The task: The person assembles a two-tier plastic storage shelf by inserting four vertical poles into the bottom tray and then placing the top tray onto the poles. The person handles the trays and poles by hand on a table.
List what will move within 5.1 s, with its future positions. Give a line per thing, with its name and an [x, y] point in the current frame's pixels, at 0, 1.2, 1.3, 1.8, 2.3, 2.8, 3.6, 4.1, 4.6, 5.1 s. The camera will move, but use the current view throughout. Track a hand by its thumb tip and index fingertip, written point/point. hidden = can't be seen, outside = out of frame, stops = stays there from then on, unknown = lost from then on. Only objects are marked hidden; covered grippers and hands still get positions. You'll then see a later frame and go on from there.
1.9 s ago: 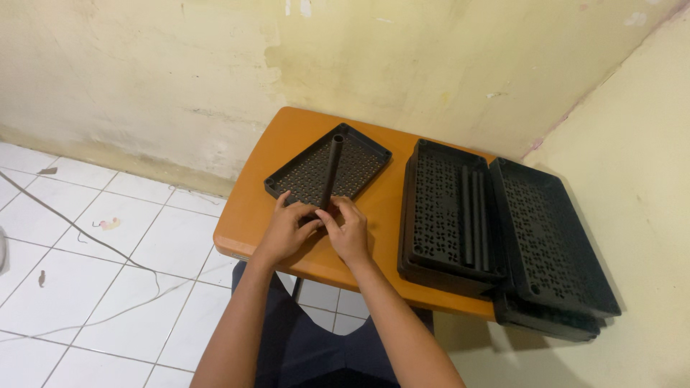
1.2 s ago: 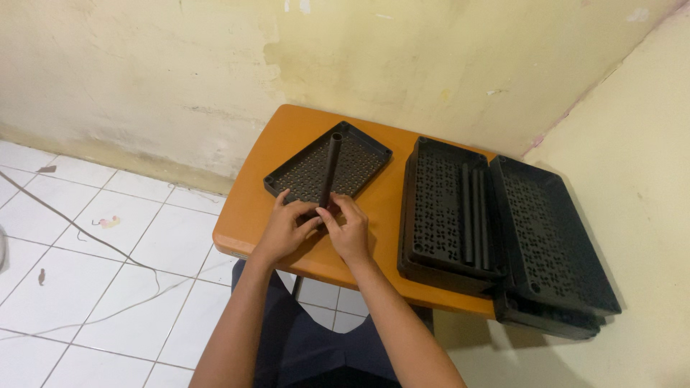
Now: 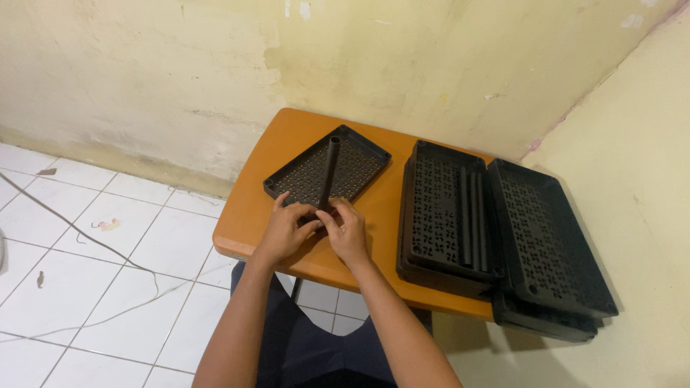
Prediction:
right hand: [319, 212]/[322, 204] [314, 216]/[322, 204] [312, 216]/[322, 203] [318, 212]/[321, 205] [322, 198]/[326, 179] [336, 151]/[321, 168] [314, 147]/[323, 176] [318, 152]/[328, 176] [316, 157]/[320, 181] [316, 162]/[320, 184]

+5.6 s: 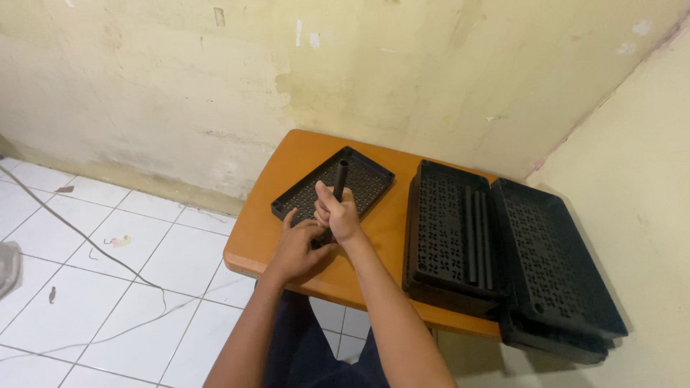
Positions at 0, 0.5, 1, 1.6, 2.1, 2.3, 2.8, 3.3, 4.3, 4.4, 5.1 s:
right hand: [323, 183]/[333, 210] [319, 185]/[327, 209] [320, 185]/[328, 211] [320, 189]/[326, 212] [319, 189]/[327, 211] [319, 188]/[327, 211] [319, 187]/[329, 211] [331, 187]/[331, 190] [334, 176]/[337, 188] [331, 175]/[340, 193] [330, 181]/[337, 202]

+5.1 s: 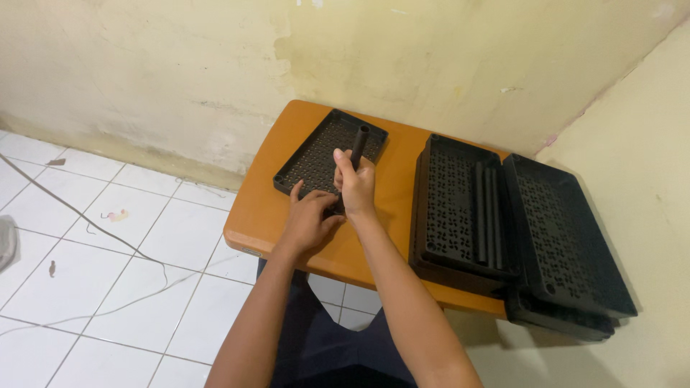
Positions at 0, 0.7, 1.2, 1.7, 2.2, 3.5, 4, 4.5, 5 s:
black perforated plastic tray: [330, 161] [330, 160] [334, 161] [333, 160] [345, 159] stops
black plastic pole: [353, 166] [356, 166] [360, 166] [359, 163] [371, 163] stops
black plastic pole: [480, 212] [480, 212] [480, 212] [480, 212] [480, 212] [473, 193] [465, 173] [434, 225] [390, 223]
left hand: [343, 219]/[338, 202] [345, 218]/[338, 203] [347, 218]/[341, 202] [346, 220]/[341, 204] [346, 211]/[351, 207] [463, 208]/[466, 193] [463, 185]/[471, 178] [441, 184]/[451, 179] [308, 167]/[311, 158]
right hand: [338, 152]/[346, 174] [349, 146]/[346, 154] [349, 144]/[349, 156] [344, 155]/[345, 153] [382, 232]/[381, 213] [472, 232]/[484, 218] [467, 242]/[473, 230] [434, 266]/[428, 242] [371, 231]/[375, 212]

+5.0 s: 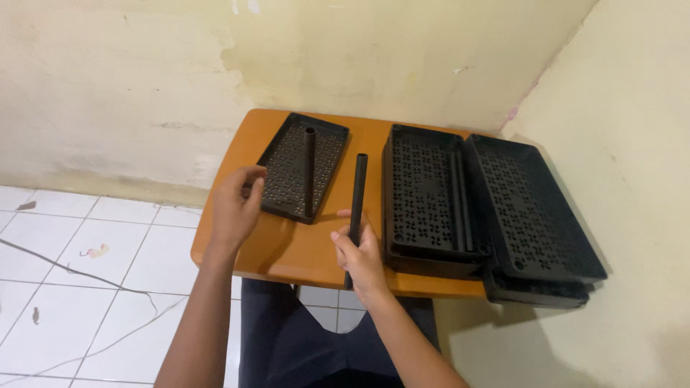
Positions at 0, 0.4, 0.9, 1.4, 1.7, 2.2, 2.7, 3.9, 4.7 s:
black perforated plastic tray: [301, 167] [297, 164] [283, 163] [272, 170] [268, 169] stops
black plastic pole: [355, 223] [326, 194] [340, 184] [357, 172] [352, 172] [349, 168] [340, 172] [325, 167] [325, 163]
left hand: [263, 178]/[264, 168] [262, 200]/[263, 196] [271, 213]/[276, 207] [310, 223]/[311, 212] [322, 220]/[323, 200] [319, 224]/[314, 198] [323, 211]/[319, 204] [324, 213]/[315, 211] [326, 211]/[317, 205]
right hand: [335, 235]/[339, 215] [301, 211]/[312, 192] [321, 184]/[321, 181] [344, 173]/[350, 163] [341, 179]/[336, 186] [331, 182]/[331, 178] [324, 183]/[325, 176] [315, 166]/[321, 154] [318, 158]/[327, 140]

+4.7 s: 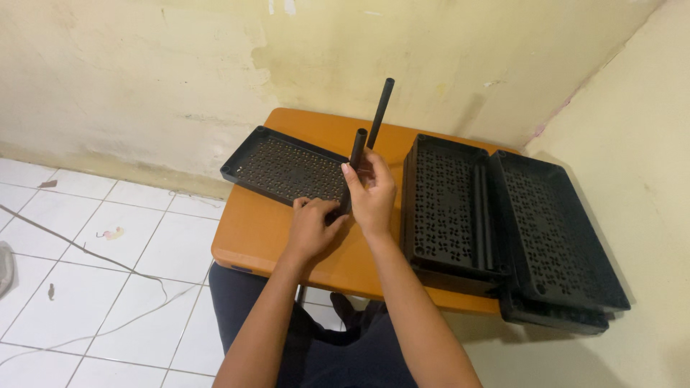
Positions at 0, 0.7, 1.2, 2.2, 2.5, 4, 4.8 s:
right hand: [345, 166]/[355, 149] [344, 164]/[350, 153] [344, 164]/[351, 158] [358, 147]/[351, 168] [361, 147]/[346, 152] [372, 136]/[351, 156] [373, 152]/[351, 170]

